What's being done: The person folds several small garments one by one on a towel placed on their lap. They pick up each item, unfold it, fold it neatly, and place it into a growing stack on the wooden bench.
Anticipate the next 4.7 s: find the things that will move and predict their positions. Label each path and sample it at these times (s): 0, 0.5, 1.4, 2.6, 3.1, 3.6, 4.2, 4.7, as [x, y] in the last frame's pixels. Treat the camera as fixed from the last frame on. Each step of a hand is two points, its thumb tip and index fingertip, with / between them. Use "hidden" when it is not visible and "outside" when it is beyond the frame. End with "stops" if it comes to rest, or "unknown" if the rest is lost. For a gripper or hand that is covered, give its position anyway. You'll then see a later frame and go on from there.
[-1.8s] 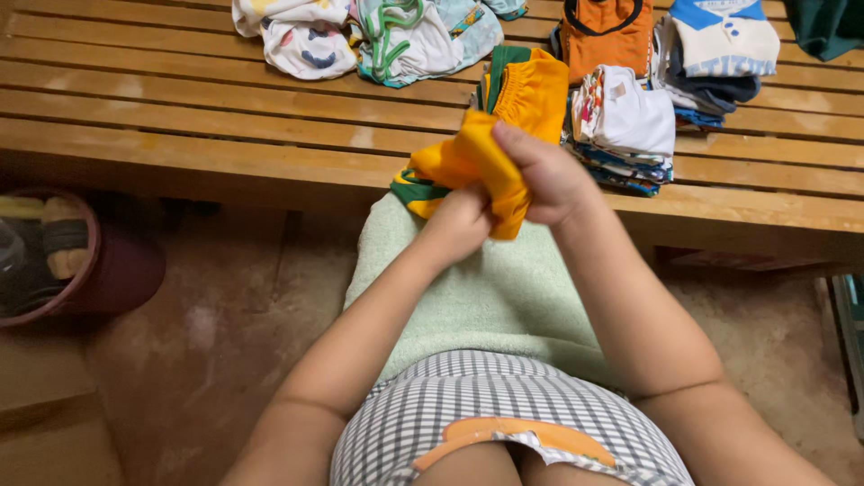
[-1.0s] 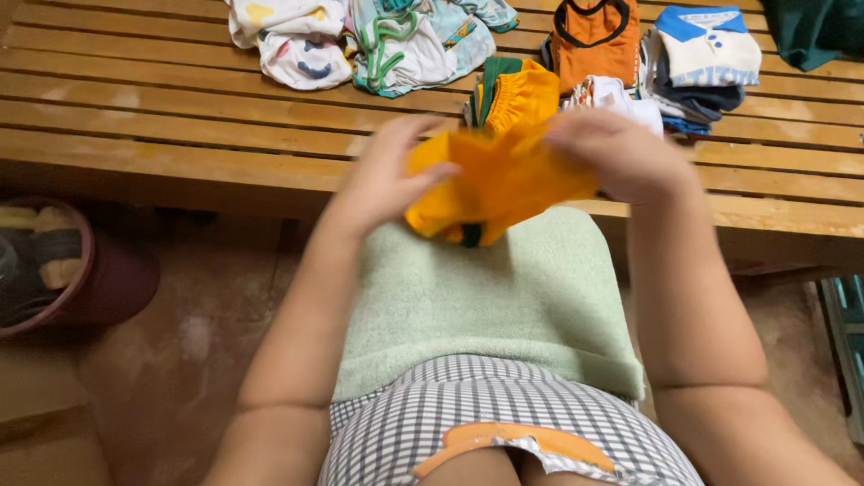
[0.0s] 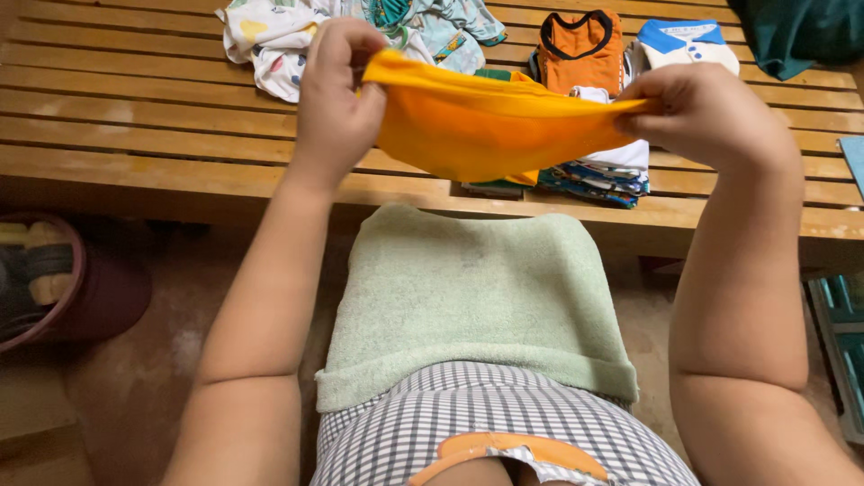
yellow and green sleeveless shirt: [493, 128] [455, 178] [508, 189] [515, 166] [454, 133] [463, 171] [445, 224] [439, 214]
left hand: [375, 81]/[381, 51] [414, 140]/[387, 143] [419, 170]/[420, 152] [374, 133]/[375, 125] [308, 31]/[300, 38] [461, 96]/[452, 91] [352, 256]/[357, 241] [377, 245]/[385, 238]
right hand: [627, 131]/[624, 114] [602, 158]/[605, 146] [592, 173]/[587, 161] [650, 126]/[644, 122] [623, 114]/[628, 106] [584, 197]/[589, 156] [571, 209]/[562, 206] [571, 200]/[562, 200]

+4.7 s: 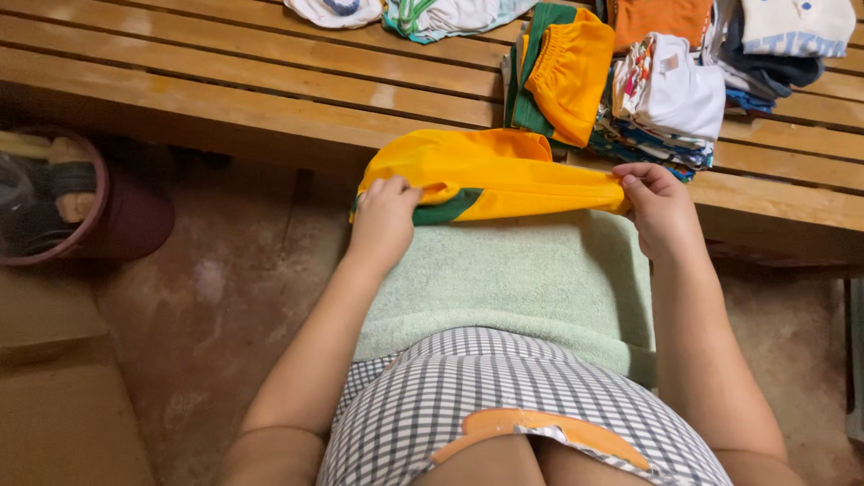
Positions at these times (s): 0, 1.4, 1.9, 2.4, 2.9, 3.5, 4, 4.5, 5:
yellow and green sleeveless shirt: [479, 178] [515, 231] [518, 211] [518, 231] [519, 232] [526, 238] [519, 256] [512, 261] [487, 255]
left hand: [410, 207]/[419, 199] [398, 275]/[406, 265] [405, 231]/[397, 229] [409, 250]/[399, 245] [418, 252]/[403, 237] [496, 197]/[500, 169] [429, 223]/[437, 216] [432, 264]/[428, 241] [422, 241]/[420, 228]
right hand: [627, 176]/[617, 175] [650, 310]/[634, 296] [634, 253]/[625, 255] [635, 283]/[630, 287] [633, 288]/[653, 283] [622, 205]/[625, 189] [646, 269]/[629, 252] [633, 268]/[638, 260] [551, 249]/[559, 213]

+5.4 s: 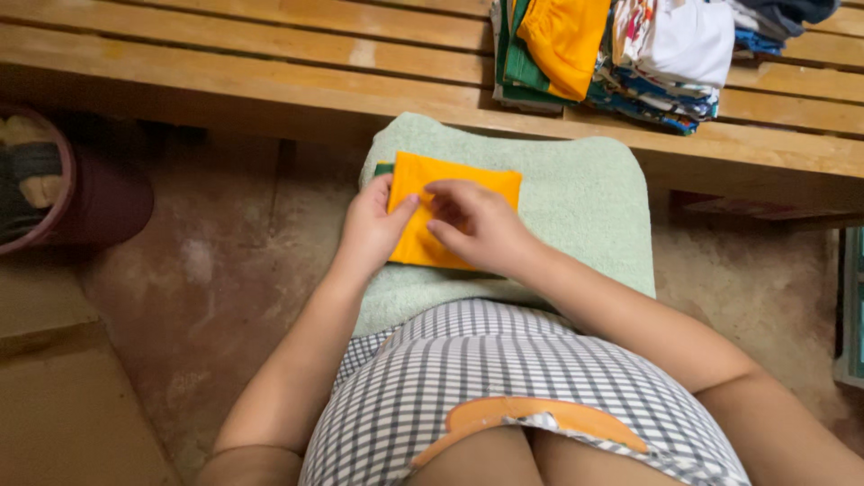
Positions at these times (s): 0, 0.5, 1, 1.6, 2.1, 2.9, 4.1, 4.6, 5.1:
yellow and green sleeveless shirt: [452, 212] [442, 210] [519, 137] outside [573, 5] outside outside stops
white tank top with green trim: hidden hidden outside outside outside outside [446, 32] [485, 109] [501, 100]
left hand: [414, 196]/[412, 183] [394, 200]/[372, 168] [443, 160]/[412, 84] [553, 79]/outside [519, 74]/[521, 20] [478, 49]/[464, 20] outside [477, 130]/[476, 94] [453, 52]/[449, 31]
right hand: [430, 231]/[426, 194] [419, 271]/[406, 202] [542, 125]/[498, 120] [597, 81]/[619, 14] [510, 58]/[518, 15] [502, 39]/[514, 4] [476, 73]/[464, 62] [521, 67]/[474, 74] [550, 55]/[537, 58]

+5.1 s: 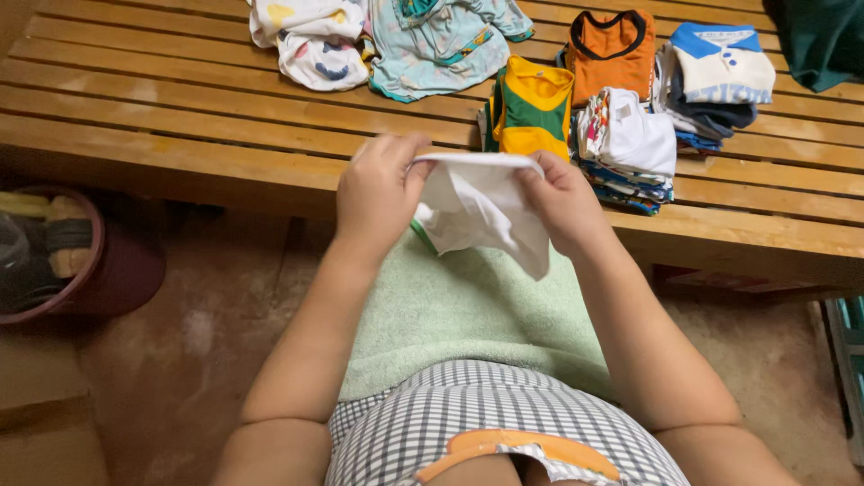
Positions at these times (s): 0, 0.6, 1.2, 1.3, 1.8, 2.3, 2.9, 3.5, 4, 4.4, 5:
white tank top with green trim: [479, 205] [418, 197] [453, 213] [463, 205] [489, 249] [466, 212] [456, 275] [496, 253] [528, 280] [531, 273] [493, 250]
left hand: [435, 175]/[432, 160] [476, 110]/[472, 89] [489, 161]/[502, 141] [478, 182]/[488, 160] [424, 176]/[433, 167] [405, 235]/[425, 206] [417, 187]/[418, 180] [419, 137]/[422, 127] [525, 246]/[533, 227] [535, 216]/[540, 206] [467, 223]/[432, 202]
right hand: [518, 171]/[508, 172] [432, 307]/[408, 287] [478, 162]/[473, 137] [503, 151]/[502, 125] [500, 195]/[469, 198] [538, 251]/[530, 239] [459, 203]/[458, 176] [600, 169]/[586, 180] [598, 201]/[585, 201] [598, 204]/[588, 196] [635, 239]/[629, 216]

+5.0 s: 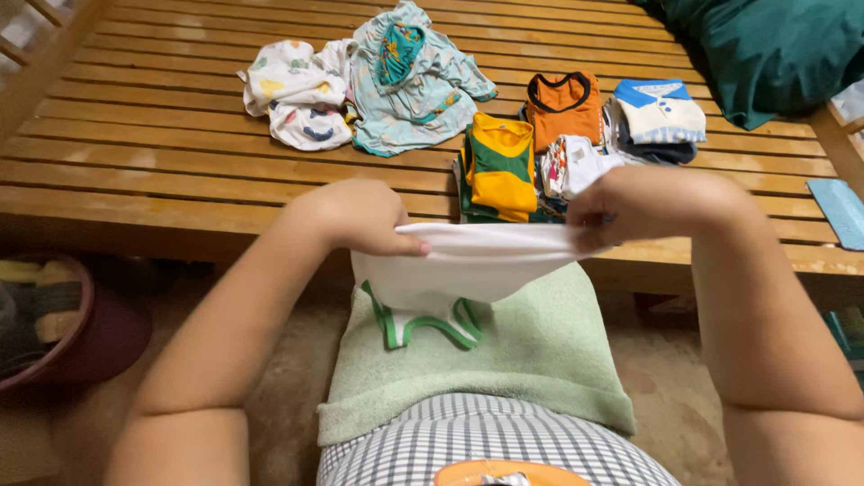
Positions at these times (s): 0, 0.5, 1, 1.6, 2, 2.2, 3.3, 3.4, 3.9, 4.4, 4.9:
white tank top with green trim: [452, 273] [479, 258] [481, 247] [466, 209] [477, 207] [470, 202] [545, 218] [543, 211] [490, 170] [382, 164] [418, 260]
left hand: [425, 249]/[392, 235] [417, 234]/[419, 209] [413, 250]/[419, 240] [411, 162]/[381, 169] [397, 183]/[388, 187] [388, 164]/[383, 165] [472, 277]/[475, 266] [448, 241]/[449, 235] [362, 146]/[359, 127] [321, 106]/[302, 48] [423, 291]/[422, 245]
right hand: [578, 250]/[571, 231] [558, 228]/[560, 223] [602, 187]/[582, 181] [604, 175]/[594, 168] [609, 170]/[600, 160] [608, 168]/[598, 157] [667, 131]/[658, 127] [667, 136]/[662, 132] [642, 141]/[641, 131] [545, 188]/[534, 138] [507, 248]/[505, 229]

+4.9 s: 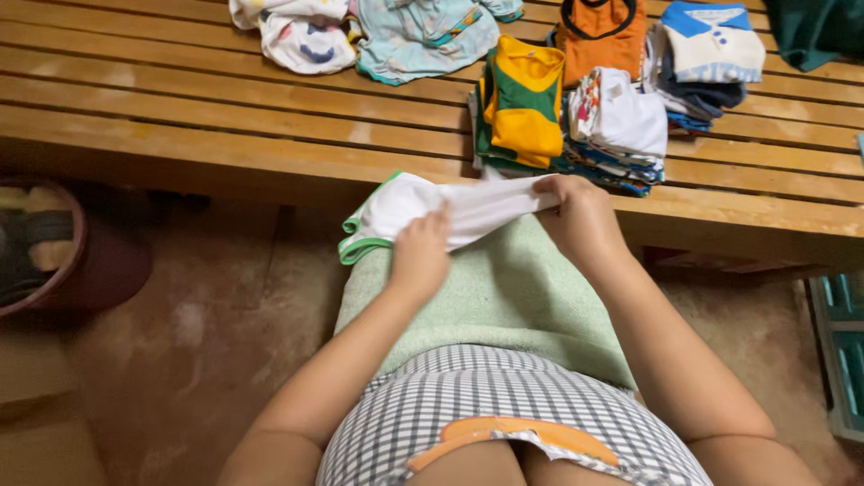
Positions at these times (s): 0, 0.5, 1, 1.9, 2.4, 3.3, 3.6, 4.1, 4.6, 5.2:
white tank top with green trim: [439, 213] [484, 120] [465, 243] [461, 234] [467, 244] [471, 258] [472, 262] [461, 263] [428, 258] [400, 255]
left hand: [441, 246]/[444, 197] [327, 103]/[341, 88] [392, 308]/[401, 265] [415, 240]/[410, 231] [425, 262]/[415, 245] [422, 250]/[432, 240] [423, 270]/[422, 258] [351, 236]/[356, 227] [404, 241]/[409, 236] [358, 258]/[343, 234]
right hand: [539, 207]/[539, 186] [642, 74]/[646, 61] [592, 304]/[577, 291] [564, 231]/[573, 233] [568, 271]/[580, 266] [570, 249]/[559, 237] [567, 255]/[564, 248] [552, 266]/[570, 262] [451, 253]/[455, 236] [437, 256]/[439, 253]

